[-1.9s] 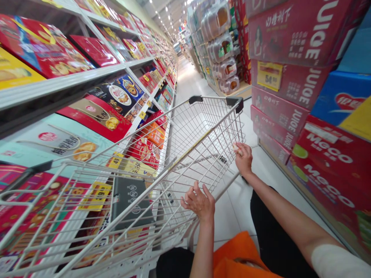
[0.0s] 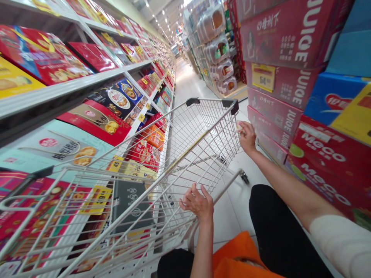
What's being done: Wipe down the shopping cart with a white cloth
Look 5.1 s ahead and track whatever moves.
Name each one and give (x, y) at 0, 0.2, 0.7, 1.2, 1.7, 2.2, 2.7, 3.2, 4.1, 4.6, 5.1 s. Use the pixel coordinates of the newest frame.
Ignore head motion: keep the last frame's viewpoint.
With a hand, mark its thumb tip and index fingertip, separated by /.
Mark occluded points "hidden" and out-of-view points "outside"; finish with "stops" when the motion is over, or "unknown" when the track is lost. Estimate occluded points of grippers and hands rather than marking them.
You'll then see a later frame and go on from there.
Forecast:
metal wire shopping cart: (167, 170) (167, 169) (168, 169) (169, 173) (170, 183) (166, 187) (165, 185) (165, 183) (160, 189) stops
crumpled white cloth: (239, 127) (244, 132) (238, 145) (219, 175) (216, 188) (209, 196) (204, 205) (193, 223) (190, 246) (179, 238) (201, 222)
left hand: (199, 187)/(194, 184) (199, 187)/(194, 184) (200, 186)/(195, 183) (203, 186)/(197, 180) (207, 197)/(198, 185) (169, 251)/(150, 266) (166, 244)/(151, 254) (178, 242)/(166, 242) (162, 264)/(169, 251) (165, 255)/(170, 253) (173, 248)/(171, 252)
right hand: (243, 132)/(239, 123) (245, 139)/(240, 131) (239, 148)/(237, 140) (222, 178)/(218, 169) (217, 190)/(216, 182) (213, 201)/(209, 191) (206, 211)/(202, 201) (198, 225)/(191, 215) (194, 242)/(186, 243) (187, 252)/(181, 253) (205, 222)/(199, 222)

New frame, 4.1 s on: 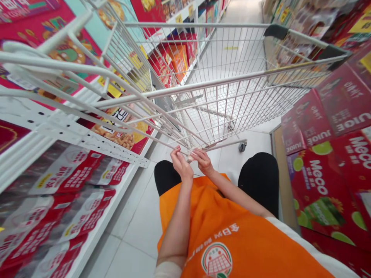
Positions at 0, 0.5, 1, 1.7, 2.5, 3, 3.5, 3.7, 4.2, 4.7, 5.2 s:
crumpled white cloth: (191, 157) (183, 149) (207, 148) (199, 146) (192, 144) (187, 146) (189, 145) (201, 145) (229, 130) (203, 139) (204, 136)
left hand: (176, 152)/(180, 149) (179, 149)/(180, 151) (184, 149)/(181, 151) (184, 148)/(180, 150) (180, 150)/(177, 151) (179, 152)/(177, 152) (179, 152)/(176, 152) (179, 151)/(176, 151) (180, 150)/(176, 150) (181, 149)/(176, 150) (182, 148)/(177, 149)
right hand: (195, 156)/(188, 154) (186, 159)/(181, 158) (210, 149)/(205, 147) (204, 146)/(198, 143) (193, 147)/(186, 144) (192, 145)/(185, 142) (193, 147)/(186, 147) (203, 146)/(198, 145) (230, 133)/(226, 127) (205, 142)/(201, 141) (208, 139)/(202, 135)

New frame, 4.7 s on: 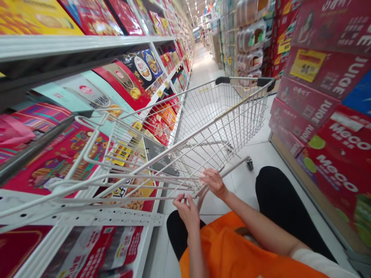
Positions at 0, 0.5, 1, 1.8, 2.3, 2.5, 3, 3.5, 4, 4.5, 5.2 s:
crumpled white cloth: (203, 178) (202, 176) (210, 184) (159, 186) (147, 191) (160, 192) (155, 171) (194, 180) (175, 169) (199, 177) (207, 186)
right hand: (207, 181)/(202, 181) (207, 177)/(200, 175) (212, 181)/(207, 183) (165, 195)/(158, 196) (158, 200)/(146, 202) (167, 200)/(158, 200) (164, 175)/(146, 175) (201, 182)/(190, 181) (184, 173)/(170, 171) (207, 180)/(197, 179) (213, 184)/(204, 183)

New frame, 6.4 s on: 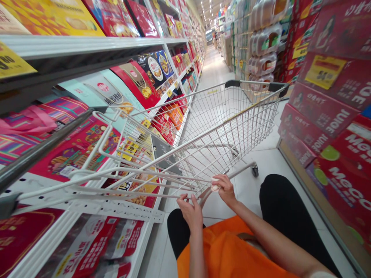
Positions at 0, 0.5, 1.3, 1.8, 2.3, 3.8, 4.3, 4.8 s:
crumpled white cloth: (215, 185) (217, 184) (225, 170) (225, 167) (228, 155) (197, 152) (103, 150) (82, 179)
left hand: (191, 196)/(187, 196) (192, 195)/(188, 195) (192, 193)/(188, 195) (194, 191)/(190, 194) (210, 189)/(207, 188) (202, 183)/(185, 167) unknown
right hand: (220, 185)/(212, 185) (218, 182)/(213, 185) (228, 177)/(223, 168) (225, 169)/(224, 163) (224, 157)/(226, 152) (198, 159)/(188, 151) (124, 154)/(87, 159) (89, 174)/(72, 188)

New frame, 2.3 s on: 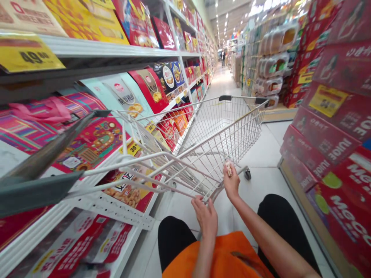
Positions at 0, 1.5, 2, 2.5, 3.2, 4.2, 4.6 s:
metal wire shopping cart: (200, 147) (191, 147) hidden hidden (107, 185) (99, 189) (94, 191)
crumpled white cloth: (228, 168) (203, 160) (118, 147) (90, 171) (81, 169) (87, 184) (91, 177)
left hand: (207, 200)/(204, 198) (200, 192)/(185, 173) unknown
right hand: (225, 168)/(226, 164) (203, 168)/(194, 158) (135, 153)/(103, 154) (98, 168)/(79, 179) (86, 174)/(79, 185) (85, 182)/(76, 197) (97, 171)/(81, 190)

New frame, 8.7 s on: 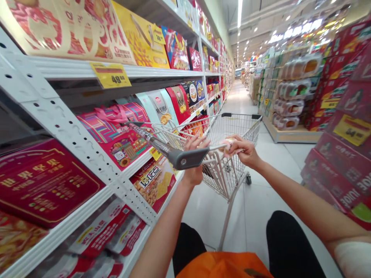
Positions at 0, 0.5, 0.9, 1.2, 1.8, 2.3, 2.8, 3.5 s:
metal wire shopping cart: (214, 151) (220, 140) (224, 137) (228, 138) (232, 140) stops
crumpled white cloth: (228, 146) (237, 133) (252, 142) (258, 154) (278, 160) (277, 145) (286, 149) (293, 144)
left hand: (203, 161)/(211, 143) (211, 135)/(210, 130) (223, 132)/(220, 128) (233, 130)/(229, 126) (251, 127)/(247, 124) (265, 127)/(261, 124) (268, 127)/(267, 124) (269, 127)/(265, 122)
right hand: (234, 151)/(230, 155) (244, 144)/(236, 146) (251, 152)/(250, 143) (254, 161)/(253, 153) (270, 165)/(268, 159) (279, 151)/(263, 143) (290, 162)/(275, 155) (300, 153)/(290, 144)

